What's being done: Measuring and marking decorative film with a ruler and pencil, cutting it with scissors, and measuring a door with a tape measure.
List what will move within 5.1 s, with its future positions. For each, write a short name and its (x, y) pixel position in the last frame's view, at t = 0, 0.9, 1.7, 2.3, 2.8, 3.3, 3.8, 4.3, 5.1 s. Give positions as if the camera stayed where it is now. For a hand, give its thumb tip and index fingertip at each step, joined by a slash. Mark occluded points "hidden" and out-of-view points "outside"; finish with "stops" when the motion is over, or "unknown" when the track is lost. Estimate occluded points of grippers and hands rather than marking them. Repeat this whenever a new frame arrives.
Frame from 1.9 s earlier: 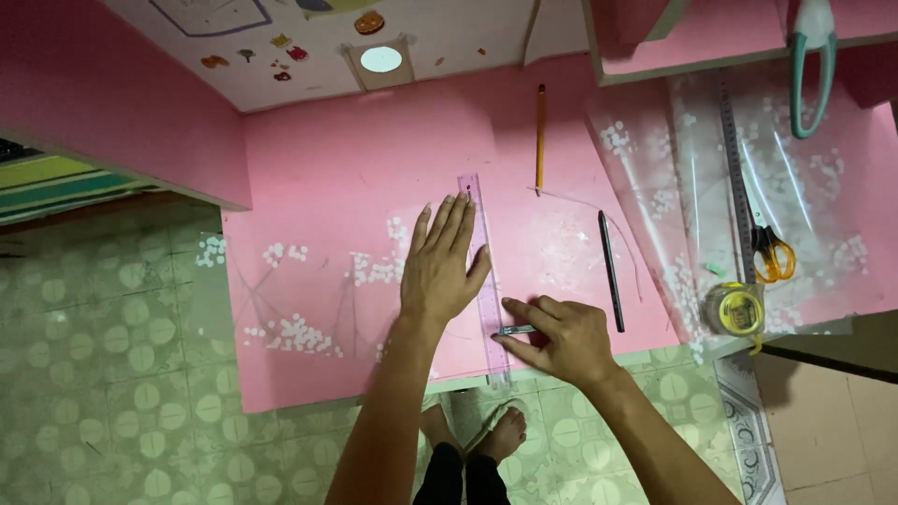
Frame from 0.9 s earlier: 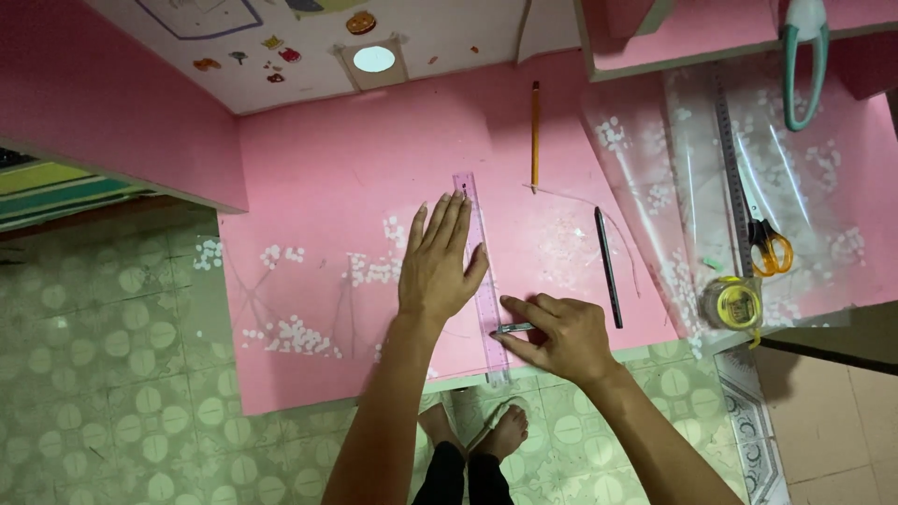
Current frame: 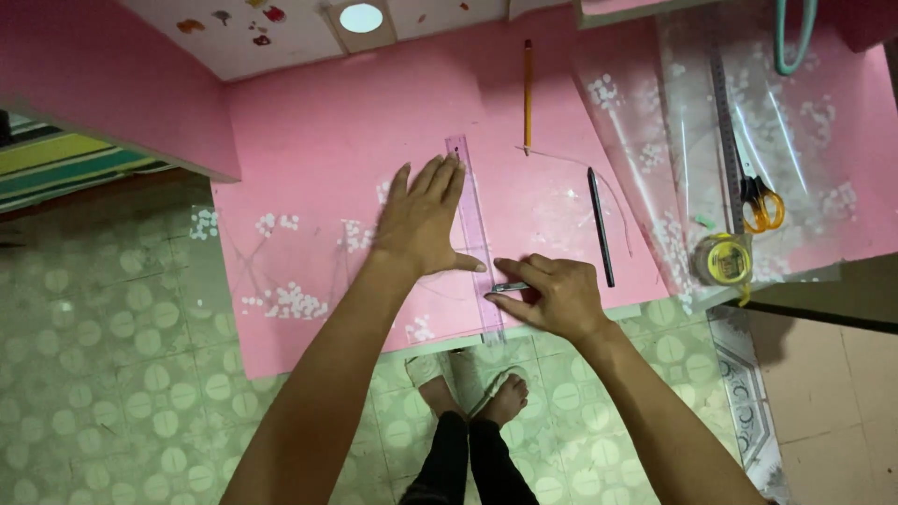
slim metal utility knife: (516, 286) (539, 224) (475, 172) (478, 187) (480, 204) (486, 233) (493, 267) (499, 291) (507, 331)
left hand: (483, 272)/(463, 168) (482, 270)/(461, 164) (454, 252)/(456, 162) (444, 248)/(459, 166) (445, 242)/(460, 167) (464, 258)/(460, 166) (481, 272)/(460, 168) (486, 278)/(464, 165) (485, 278)/(464, 164)
right hand: (490, 295)/(492, 264) (546, 236)/(529, 237) (478, 191)/(475, 174) (484, 215)/(479, 194) (486, 223)/(482, 211) (501, 254)/(487, 235) (510, 294)/(496, 264) (512, 322)/(506, 314) (518, 353)/(513, 354)

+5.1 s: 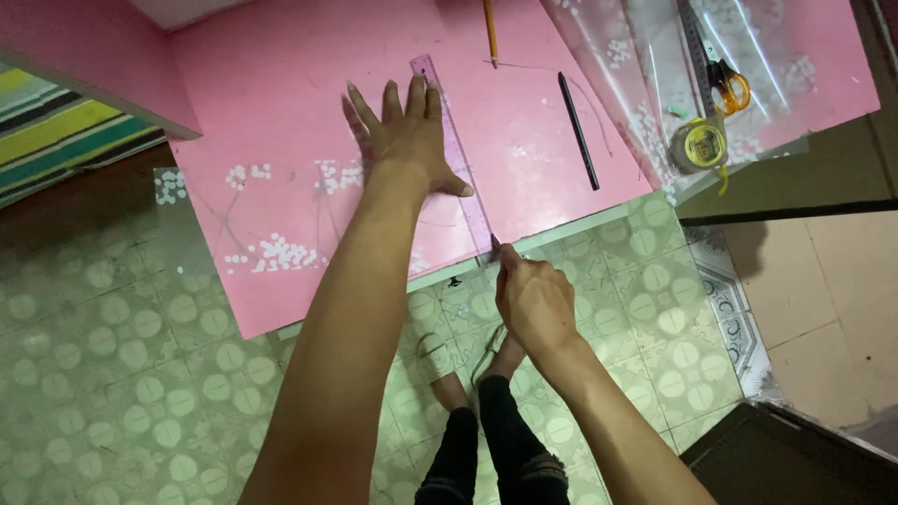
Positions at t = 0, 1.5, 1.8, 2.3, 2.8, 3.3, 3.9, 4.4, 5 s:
pink plastic ruler: (455, 160) (429, 151) (427, 150) (411, 149) (388, 147) (350, 151) (123, 223) stops
slim metal utility knife: (500, 251) (510, 205) (503, 207) (491, 210) (480, 213) (539, 214) (798, 285) hidden hidden
leaf-patterned frosted film piece: (418, 180) (414, 182) (417, 178) (418, 174) (414, 178) (443, 176) outside hidden hidden
thin film offcut strip: hidden (456, 146) (538, 54) hidden hidden hidden hidden hidden hidden
left hand: (470, 199)/(432, 85) (446, 181)/(424, 131) (443, 177)/(423, 131) (421, 176)/(412, 137) (395, 177)/(397, 145) (351, 187)/(353, 137) outside unknown
right hand: (514, 270)/(509, 273) (496, 208)/(487, 198) (569, 35)/(570, 31) (572, 143)/(578, 118) (458, 237)/(484, 211) (509, 219)/(529, 202) (643, 269)/(619, 317) unknown

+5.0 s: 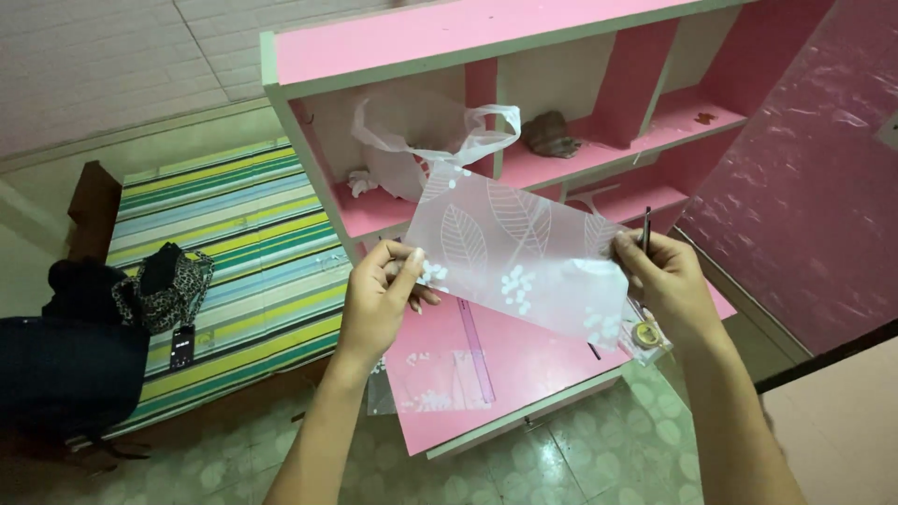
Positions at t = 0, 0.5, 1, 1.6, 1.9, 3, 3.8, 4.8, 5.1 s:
slim metal utility knife: (645, 236) (571, 291) (519, 351) hidden hidden hidden (595, 347) stops
leaf-patterned frosted film piece: (516, 252) (462, 273) (431, 327) (567, 285) (570, 294) (637, 284) (616, 251) (615, 235) (621, 265)
orange-handled scissors: (640, 299) (640, 299) (640, 299) (640, 299) (640, 299) (733, 222) (730, 173) (764, 190) (763, 170)
left hand: (417, 255)/(423, 261) (446, 289)/(450, 274) (429, 335)/(423, 324) (555, 293)/(504, 248) (569, 272)/(554, 267) (613, 223)/(596, 212) (672, 165)/(646, 135) (725, 80)/(722, 81) (723, 107)/(722, 99)
right hand: (617, 239)/(613, 256) (563, 296)/(559, 300) (533, 343)/(536, 339) (608, 256)/(599, 249) (642, 246)/(640, 244) (713, 230)/(707, 217) (677, 198)/(693, 159) (743, 195)/(702, 182) (744, 208)/(699, 186)

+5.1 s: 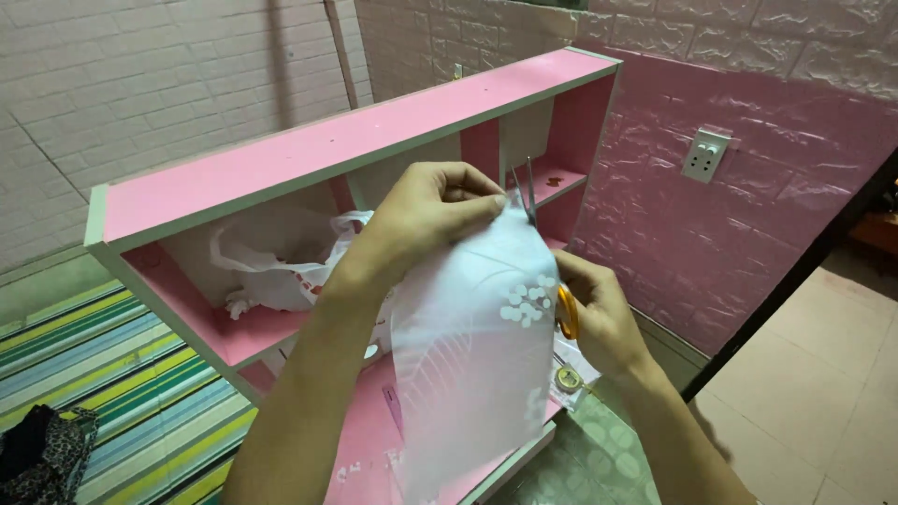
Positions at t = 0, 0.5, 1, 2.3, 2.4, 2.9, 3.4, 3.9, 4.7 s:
leaf-patterned frosted film piece: (470, 351) (473, 339) (471, 348) (473, 357) (472, 358) (474, 365) (464, 251) (478, 294) (461, 308)
orange-handled scissors: (544, 252) (542, 252) (539, 258) (540, 269) (540, 270) (545, 277) (581, 281) (524, 228) (547, 256)
left hand: (501, 208)/(504, 199) (502, 215)/(507, 210) (503, 222)/(505, 221) (510, 229)/(506, 229) (510, 230)/(505, 229) (507, 235)/(503, 233) (361, 139)/(371, 136) (416, 264)/(365, 200) (474, 223)/(481, 223)
right hand: (535, 289)/(508, 270) (534, 283)/(504, 266) (527, 288)/(506, 272) (520, 302)/(498, 283) (520, 305)/(499, 285) (534, 302)/(513, 286) (546, 275)/(523, 253) (502, 272)/(490, 232) (511, 309)/(510, 279)

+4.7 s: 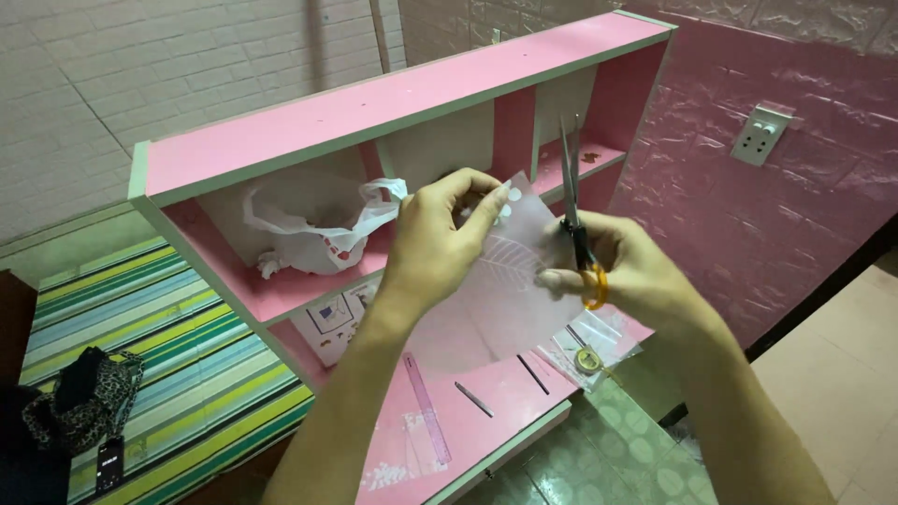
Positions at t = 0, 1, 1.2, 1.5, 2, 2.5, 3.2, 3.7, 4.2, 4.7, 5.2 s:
leaf-patterned frosted film piece: (484, 281) (498, 291) (508, 282) (499, 285) (495, 288) (496, 290) (490, 284) (505, 281) (480, 304) (471, 361) (473, 355)
orange-handled scissors: (577, 231) (542, 198) (539, 194) (532, 191) (530, 195) (530, 199) (570, 231) (601, 206) (570, 238) (553, 273) (548, 271)
left hand: (503, 194)/(510, 195) (509, 192)/(514, 195) (516, 193)/(519, 191) (516, 189)/(516, 185) (516, 192)/(515, 189) (516, 195)/(515, 191) (496, 190)/(499, 185) (466, 200)/(416, 143) (516, 197)/(520, 204) (511, 210)/(517, 208) (514, 220)/(515, 215)
right hand: (536, 284)/(536, 254) (538, 285)/(528, 282) (523, 284)/(512, 263) (520, 283)/(507, 260) (519, 282)/(505, 257) (520, 288)/(506, 260) (543, 231)/(527, 229) (542, 242)/(549, 205) (553, 274)/(532, 220) (514, 302)/(511, 272) (512, 297)/(509, 276)

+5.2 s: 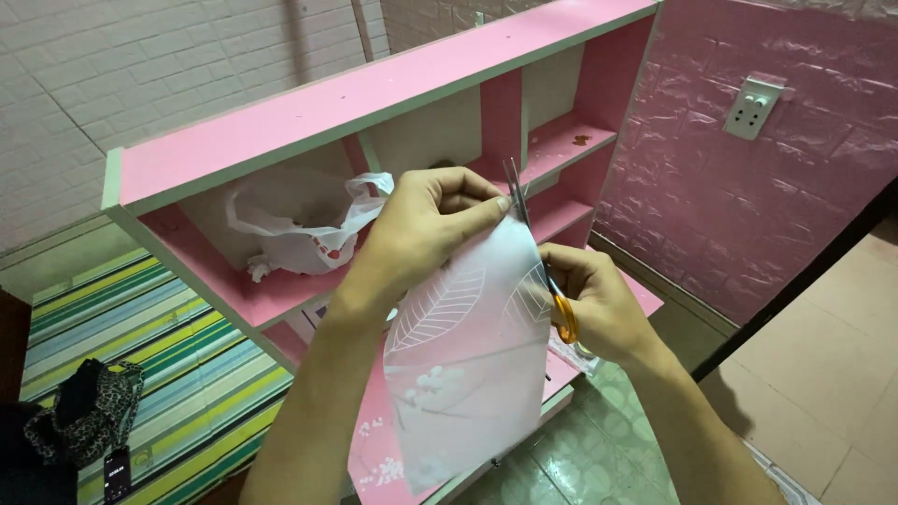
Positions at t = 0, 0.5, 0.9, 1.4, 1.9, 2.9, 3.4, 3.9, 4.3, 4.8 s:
leaf-patterned frosted film piece: (467, 351) (470, 354) (463, 353) (459, 352) (446, 308) (430, 277) (459, 253) (453, 251) (417, 290) (421, 416)
orange-handled scissors: (540, 261) (540, 259) (534, 257) (531, 261) (540, 254) (587, 207) (613, 194) (601, 211) (554, 262) (578, 368)
left hand: (502, 210)/(503, 205) (502, 210)/(505, 204) (496, 211)/(500, 205) (498, 213)/(497, 210) (466, 183)/(469, 177) (276, 239)/(276, 238) (364, 267)/(361, 260) (357, 265)/(363, 255) (355, 325)/(354, 313) (374, 435)/(375, 432)
right hand: (505, 289)/(501, 268) (505, 289)/(498, 270) (502, 292)/(496, 267) (503, 295)/(498, 273) (512, 278)/(511, 259) (528, 235)/(541, 205) (554, 212)/(571, 191) (548, 240)/(560, 212) (520, 289)/(523, 261) (573, 376)/(569, 357)

